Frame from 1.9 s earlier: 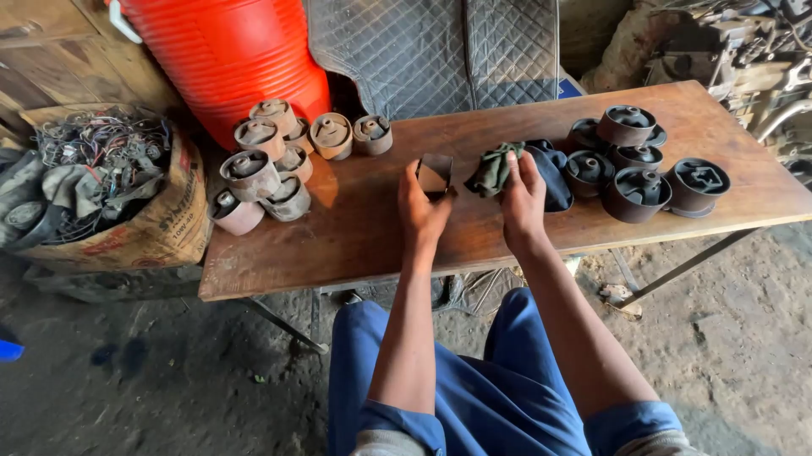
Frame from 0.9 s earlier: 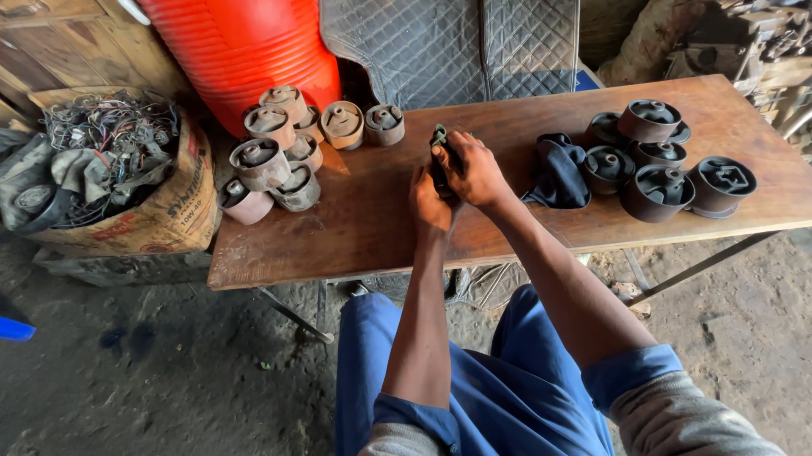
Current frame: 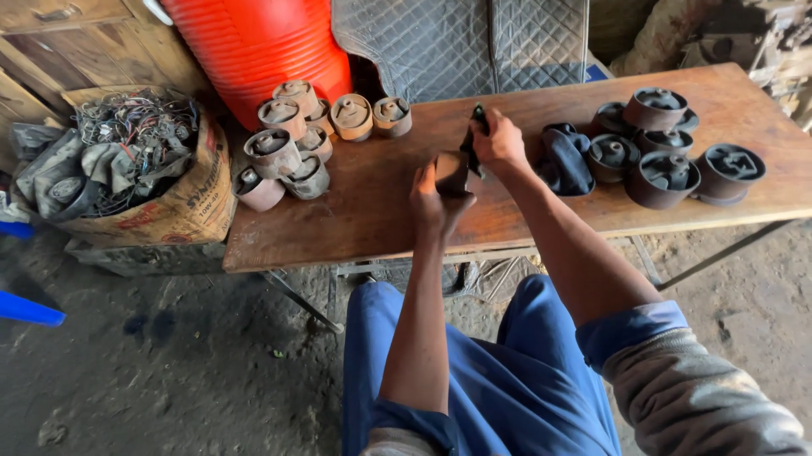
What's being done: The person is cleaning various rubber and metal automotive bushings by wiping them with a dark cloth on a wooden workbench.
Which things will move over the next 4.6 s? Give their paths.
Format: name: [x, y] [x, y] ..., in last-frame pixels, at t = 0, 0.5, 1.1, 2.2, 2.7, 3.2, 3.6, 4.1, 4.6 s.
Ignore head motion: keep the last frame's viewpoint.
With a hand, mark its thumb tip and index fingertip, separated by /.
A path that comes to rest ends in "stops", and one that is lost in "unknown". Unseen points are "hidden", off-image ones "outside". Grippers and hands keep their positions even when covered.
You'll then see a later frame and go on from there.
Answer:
dark green cloth: [475, 137] [528, 179] [558, 183] [464, 183] [467, 179] [482, 200] [482, 186] [485, 192] [486, 193]
left hand: [465, 196]/[441, 154] [449, 140]/[455, 150] [463, 145]/[454, 151] [447, 147]/[448, 160] [451, 149]/[448, 165] [464, 149]/[450, 157] [461, 142]/[454, 164] [470, 150]/[459, 159] [469, 155]/[462, 161]
right hand: [470, 122]/[478, 125] [554, 166]/[548, 149] [608, 155]/[551, 159] [467, 199]/[458, 167] [471, 186]/[469, 157] [476, 197]/[483, 184] [476, 180]/[478, 160] [484, 185]/[485, 174] [488, 179]/[491, 167]

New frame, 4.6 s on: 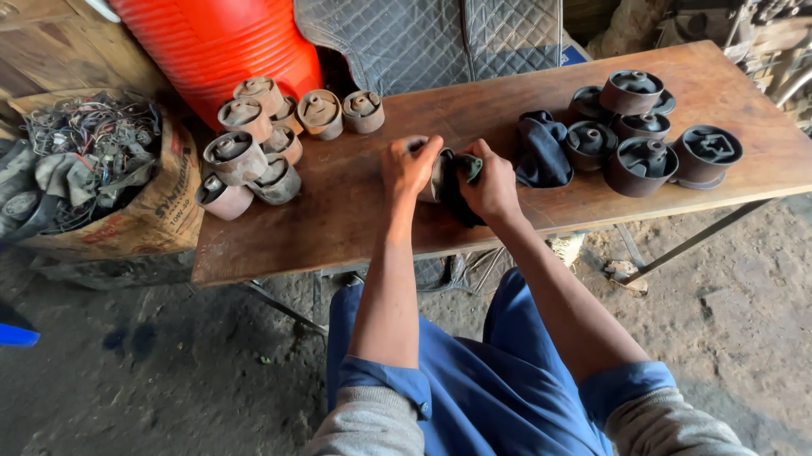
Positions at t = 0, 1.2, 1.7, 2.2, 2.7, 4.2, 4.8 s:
dark green cloth: [461, 184] [464, 213] [450, 191] [452, 205] [464, 213] [445, 209] [448, 226]
left hand: [440, 145]/[434, 152] [437, 140]/[410, 150] [435, 140]/[426, 150] [432, 137]/[416, 150] [426, 141]/[408, 150] [434, 136]/[413, 150] [426, 140]/[417, 143]
right hand: [461, 169]/[463, 156] [439, 196]/[437, 187] [442, 159]/[445, 153] [441, 171]/[437, 164] [447, 202]/[441, 192] [436, 176]/[436, 172] [443, 209]/[435, 193]

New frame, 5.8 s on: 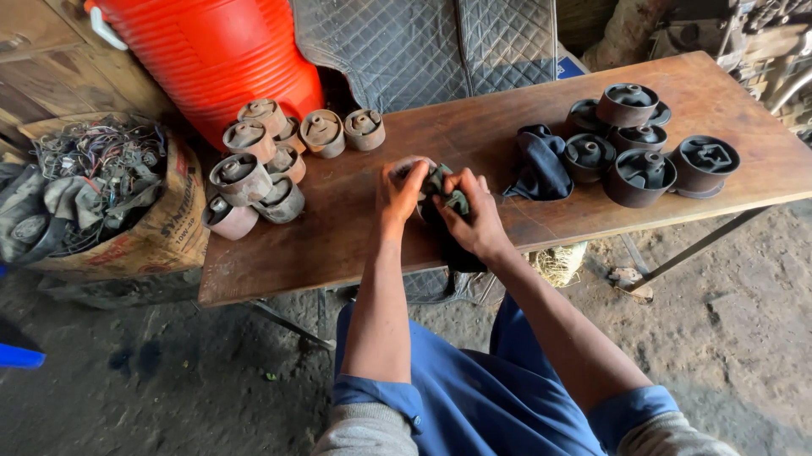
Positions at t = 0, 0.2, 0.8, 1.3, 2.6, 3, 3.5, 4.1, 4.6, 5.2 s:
dark green cloth: [452, 213] [456, 212] [448, 222] [462, 232] [480, 222] [471, 221] [466, 229] [471, 226] [438, 206] [436, 201]
left hand: [430, 160]/[432, 162] [433, 163]/[436, 166] [436, 161]/[440, 165] [435, 163]/[441, 166] [416, 158]/[419, 170] [418, 149]/[407, 176] [417, 159]/[431, 154] [423, 145]/[436, 167] [434, 148]/[435, 167] [439, 150]/[427, 170]
right hand: [436, 202]/[449, 194] [446, 200]/[459, 195] [456, 217]/[432, 187] [469, 213]/[454, 192] [504, 177]/[502, 194] [480, 178]/[482, 181] [457, 198]/[459, 184] [477, 190]/[481, 181] [420, 216]/[416, 196] [422, 212]/[428, 179]

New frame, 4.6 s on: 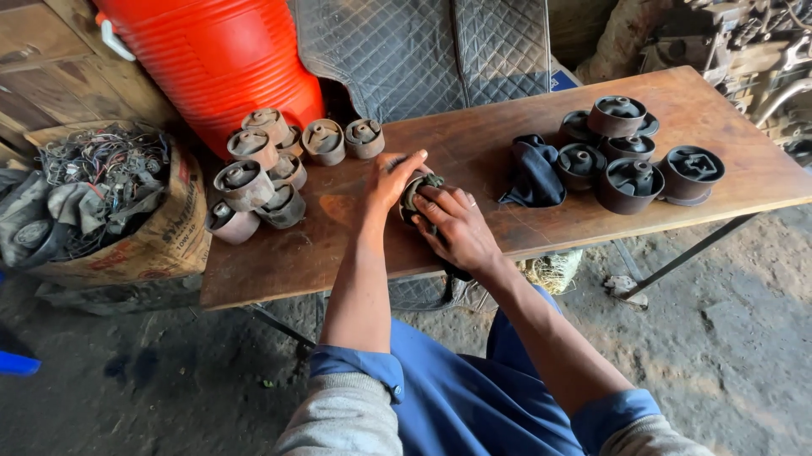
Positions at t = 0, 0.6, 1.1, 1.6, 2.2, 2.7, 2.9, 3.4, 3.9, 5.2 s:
dark green cloth: [434, 209] [432, 205] [432, 206] [426, 204] [425, 204] [427, 204] [434, 206] [450, 227] [441, 239] [426, 231]
right hand: [416, 218]/[413, 199] [418, 215]/[425, 183] [419, 212]/[432, 199] [416, 211]/[429, 207] [416, 211]/[435, 209] [416, 212]/[436, 217] [426, 229]/[438, 227] [439, 182]/[442, 170] [430, 214]/[429, 204] [417, 187]/[430, 182]

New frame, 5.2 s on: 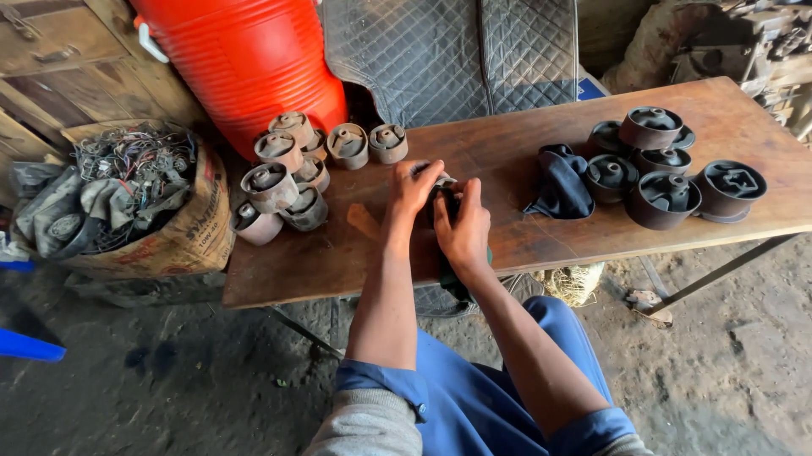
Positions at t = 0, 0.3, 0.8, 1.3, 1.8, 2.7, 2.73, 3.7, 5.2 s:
dark green cloth: [450, 241] [445, 242] [440, 255] [444, 266] [446, 263] [499, 262] [499, 261] [487, 242] [483, 228]
left hand: [450, 163]/[444, 177] [450, 162]/[444, 180] [452, 164]/[445, 177] [453, 166]/[443, 181] [454, 167]/[443, 184] [449, 162]/[444, 180] [448, 162]/[443, 181] [439, 160]/[436, 179] [459, 204]/[441, 177]
right hand: [442, 196]/[456, 191] [449, 193]/[461, 191] [438, 210]/[447, 204] [437, 206]/[449, 205] [446, 202]/[458, 200] [446, 218]/[432, 199] [447, 217]/[431, 199] [505, 172]/[505, 163] [550, 190]/[561, 186]

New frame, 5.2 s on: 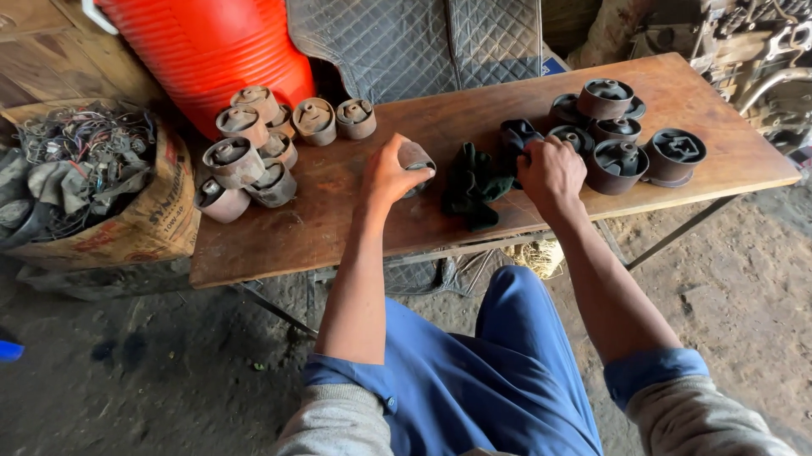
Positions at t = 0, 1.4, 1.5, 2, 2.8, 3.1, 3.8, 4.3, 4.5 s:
navy blue cloth: [519, 142] [452, 137] [450, 143] [382, 163] [376, 156] [390, 156] [383, 161] [380, 157] [391, 150]
left hand: [430, 175]/[412, 149] [433, 175]/[385, 154] [436, 175]/[396, 150] [425, 189]/[400, 161] [424, 174]/[388, 155] [424, 180]/[392, 160] [415, 178]/[381, 153] stops
right hand: [518, 160]/[529, 157] [475, 126]/[459, 123] [471, 128]/[458, 122] [386, 177]/[389, 149] [388, 148]/[398, 160] [396, 184]/[385, 167] [383, 145]/[392, 156] [390, 152]/[383, 145] [400, 174]/[387, 156]

